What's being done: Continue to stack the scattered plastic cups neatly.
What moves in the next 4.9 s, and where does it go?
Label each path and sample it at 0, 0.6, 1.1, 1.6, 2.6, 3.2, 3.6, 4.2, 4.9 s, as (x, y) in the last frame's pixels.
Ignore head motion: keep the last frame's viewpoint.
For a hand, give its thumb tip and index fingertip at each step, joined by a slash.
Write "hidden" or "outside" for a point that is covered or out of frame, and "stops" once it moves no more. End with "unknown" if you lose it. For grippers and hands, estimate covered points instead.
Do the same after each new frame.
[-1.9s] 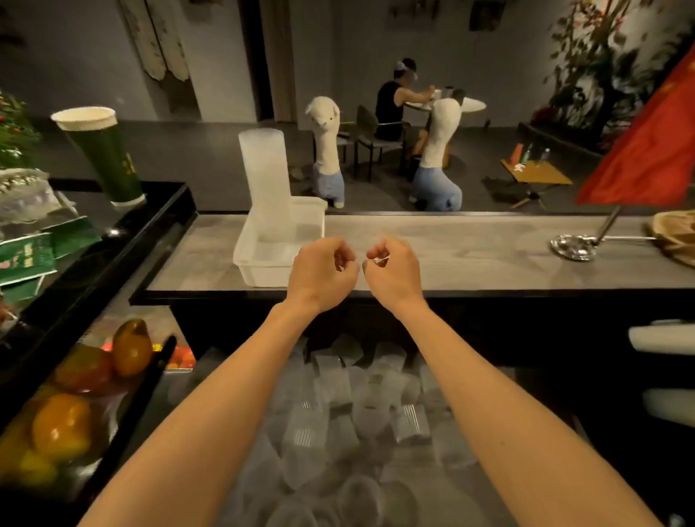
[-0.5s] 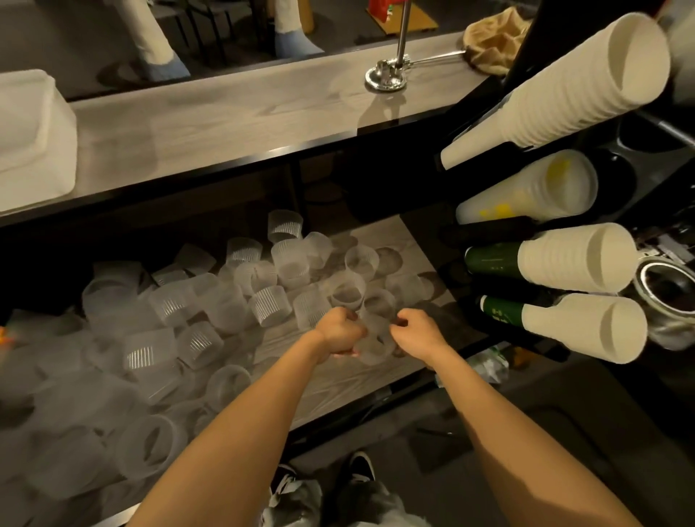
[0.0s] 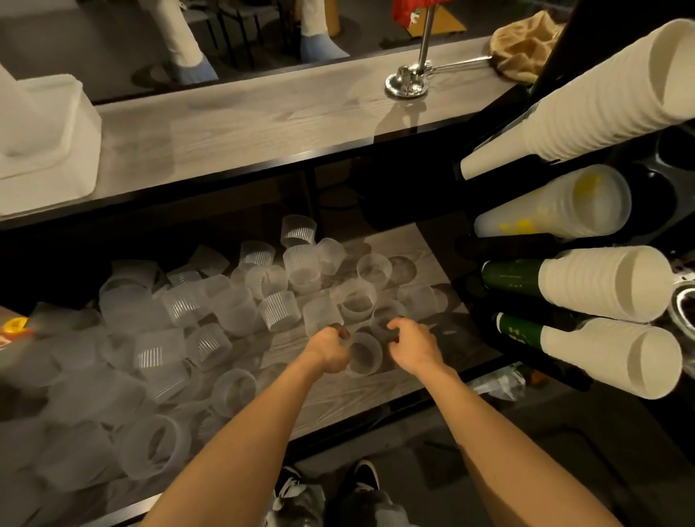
clear plastic cup: (363, 354) (363, 352) (362, 356) (362, 356) (362, 356) (362, 356) (362, 356) (356, 362) (366, 300)
clear plastic cup: (389, 318) (398, 335) (368, 319) (361, 340) hidden hidden hidden hidden hidden
clear plastic cup: (418, 301) (418, 301) (418, 301) (418, 301) (427, 310) (408, 314) (371, 329) (356, 348) hidden
left hand: (348, 353)/(347, 340) (348, 349)/(339, 334) (352, 322)/(362, 307) (344, 342)/(343, 335) (385, 315)/(381, 309) (381, 311)/(381, 298) (349, 316)/(352, 315) (335, 341)/(343, 342) (353, 292)/(352, 289)
right hand: (391, 341)/(389, 322) (397, 352)/(396, 338) (397, 297)/(390, 314) (374, 337)/(383, 344) (417, 324)/(430, 307) (420, 313)/(418, 314) (389, 316)/(388, 322) (373, 336)/(375, 343) (383, 297)/(386, 297)

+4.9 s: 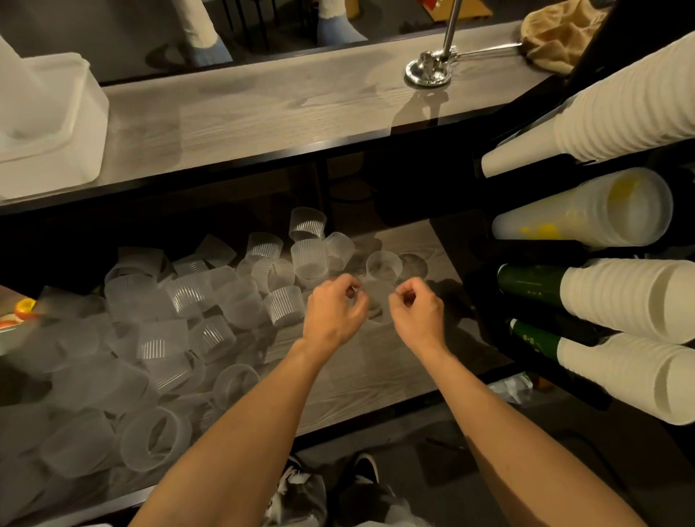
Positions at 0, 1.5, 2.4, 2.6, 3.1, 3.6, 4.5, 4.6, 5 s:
clear plastic cup: (375, 299) (386, 258) (359, 317) (357, 318) (352, 325) (342, 331) stops
clear plastic cup: (325, 307) (325, 307) (328, 295) (323, 312) (313, 307) (357, 303) hidden hidden hidden
left hand: (362, 290)/(360, 287) (374, 254)/(369, 245) (332, 295)/(331, 278) (315, 322)/(314, 294) (294, 313)/(296, 306) (340, 300)/(344, 297) (303, 274)/(294, 257) (303, 268)/(292, 251) (302, 261)/(293, 253)
right hand: (393, 297)/(396, 297) (401, 263)/(403, 257) (366, 316)/(382, 315) (360, 314)/(375, 331) (366, 301)/(372, 324) (374, 309)/(375, 315) (331, 274)/(334, 264) (325, 268)/(329, 255) (314, 259)/(326, 249)

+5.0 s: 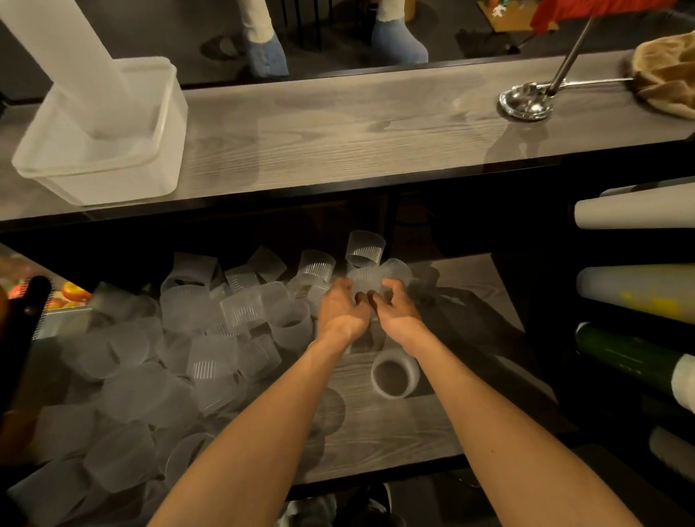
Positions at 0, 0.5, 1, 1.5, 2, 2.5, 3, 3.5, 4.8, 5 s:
clear plastic cup: (366, 284) (369, 299) (377, 303) (380, 306) (375, 308) (376, 311) (380, 307) (390, 326) hidden hidden
left hand: (360, 291)/(349, 279) (374, 308)/(360, 297) (371, 298)/(361, 290) (366, 287)/(365, 291) (357, 306)/(351, 298) (365, 316)/(359, 299) (369, 310)/(363, 300) (370, 317)/(376, 325) (368, 281)/(347, 260) (375, 265)/(343, 249)
right hand: (373, 291)/(383, 279) (388, 317)/(390, 307) (392, 311)/(395, 297) (388, 307)/(393, 300) (377, 327)/(381, 303) (380, 332)/(388, 308) (398, 308)/(399, 288) (414, 316)/(409, 323) (397, 303)/(399, 276) (387, 286)/(398, 257)

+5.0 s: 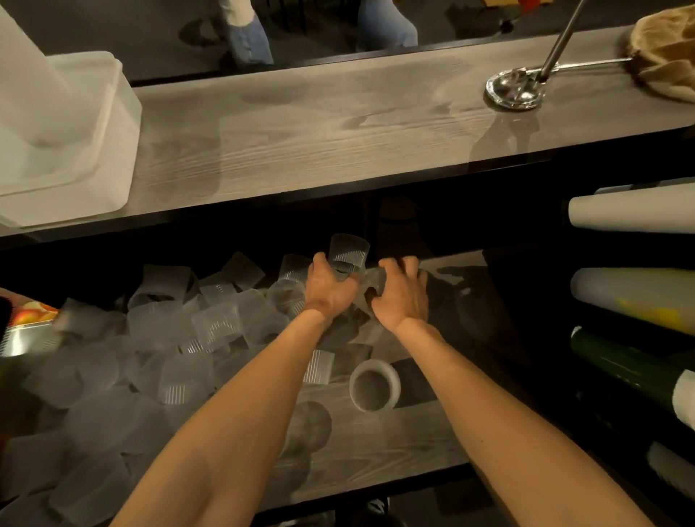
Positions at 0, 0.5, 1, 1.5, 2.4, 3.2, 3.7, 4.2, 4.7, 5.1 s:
clear plastic cup: (375, 285) (362, 284) (370, 298) (382, 321) (361, 304) (371, 290) (393, 312) (403, 325) (397, 323) (386, 343)
clear plastic cup: (347, 253) (348, 254) (353, 279) (350, 273) (333, 272) (368, 291) (394, 306) (404, 321) (398, 318) (387, 340)
left hand: (357, 271)/(324, 254) (358, 262)/(330, 259) (361, 279)/(330, 275) (359, 283)/(326, 264) (337, 293)/(315, 263) (368, 303)/(356, 270) (388, 334)/(392, 287) (392, 344)/(397, 298) (390, 306)/(384, 296) (366, 310)/(376, 320)
right hand: (372, 292)/(382, 261) (352, 293)/(368, 254) (360, 310)/(371, 279) (386, 318)/(391, 303) (376, 308)/(371, 299) (398, 260)/(385, 280) (411, 283)/(415, 278) (419, 318)/(417, 317) (418, 310)/(414, 313) (408, 318)/(404, 336)

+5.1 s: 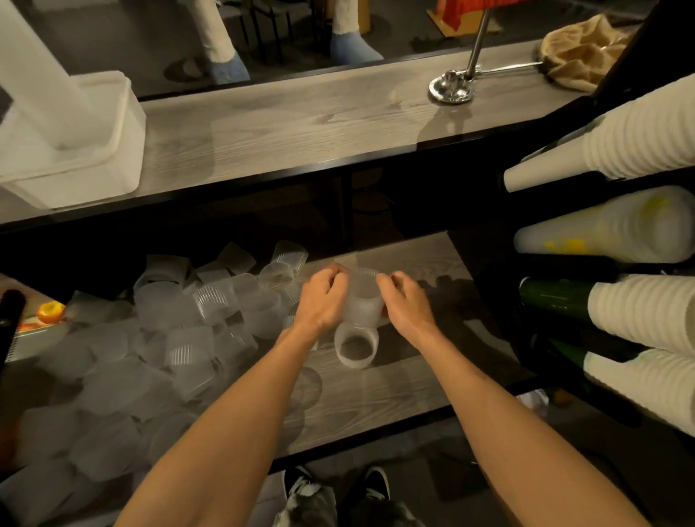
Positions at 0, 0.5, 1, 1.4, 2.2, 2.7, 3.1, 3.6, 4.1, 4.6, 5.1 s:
clear plastic cup: (356, 343) (356, 343) (356, 343) (352, 350) (341, 348) stops
clear plastic cup: (364, 301) (354, 330) (350, 336) hidden hidden hidden hidden hidden hidden hidden hidden
clear plastic cup: (364, 296) (354, 325) (350, 331) hidden hidden hidden hidden hidden hidden hidden hidden
clear plastic cup: (302, 335) (302, 335) (302, 335) (302, 335) (302, 335) (302, 335) (302, 335) (302, 335) (302, 335) (303, 343) (304, 317)
clear plastic cup: (298, 298) (298, 298) (298, 298) (298, 298) (302, 296) (307, 295) (298, 282) (300, 295) (307, 300) stops
left hand: (344, 271)/(353, 280) (334, 308)/(344, 316) (327, 316)/(338, 323) (331, 335)/(332, 350) (266, 307)/(261, 316) (262, 303)/(248, 287) (270, 313)/(259, 291) (278, 305)/(281, 302) (290, 302)/(293, 308) (286, 310)/(282, 321) (287, 289)/(285, 301)
right hand: (379, 273)/(378, 291) (369, 314)/(372, 326) (366, 323)/(372, 335) (361, 342)/(361, 329) (305, 303)/(300, 283) (320, 299)/(312, 278) (308, 274)/(306, 281) (304, 285)/(305, 280) (314, 288)/(316, 287) (322, 293)/(320, 297) (323, 290)/(319, 300)

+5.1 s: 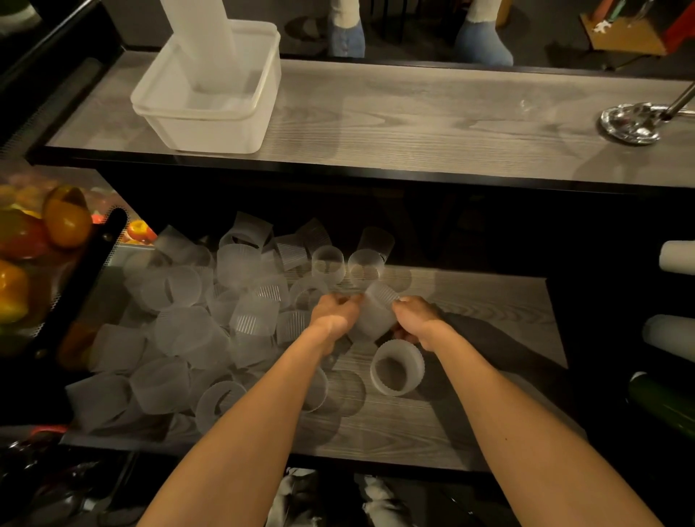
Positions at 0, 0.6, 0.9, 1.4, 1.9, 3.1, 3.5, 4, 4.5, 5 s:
clear plastic cup: (397, 367) (397, 367) (397, 367) (397, 367) (397, 367) (334, 275) (313, 268) (340, 286) (358, 256) (371, 260)
clear plastic cup: (368, 323) (382, 309) (392, 323) (407, 357) (410, 364) hidden hidden hidden hidden hidden
clear plastic cup: (378, 306) (381, 300) (393, 311) (408, 347) (411, 353) hidden hidden hidden hidden hidden
left hand: (362, 291)/(354, 300) (358, 277)/(365, 285) (367, 276)/(375, 302) (384, 314)/(385, 336) (388, 322)/(383, 348) (312, 256)/(317, 260) (285, 246)/(293, 252) (315, 273)/(320, 274) (311, 265)/(318, 260) (327, 293)/(324, 275)
right hand: (397, 303)/(388, 311) (391, 272)/(393, 275) (413, 280)/(406, 306) (427, 326)/(431, 350) (429, 334)/(431, 357) (318, 304)/(340, 257) (298, 290)/(320, 250) (325, 312)/(346, 270) (336, 272)/(373, 243) (348, 274)/(387, 247)

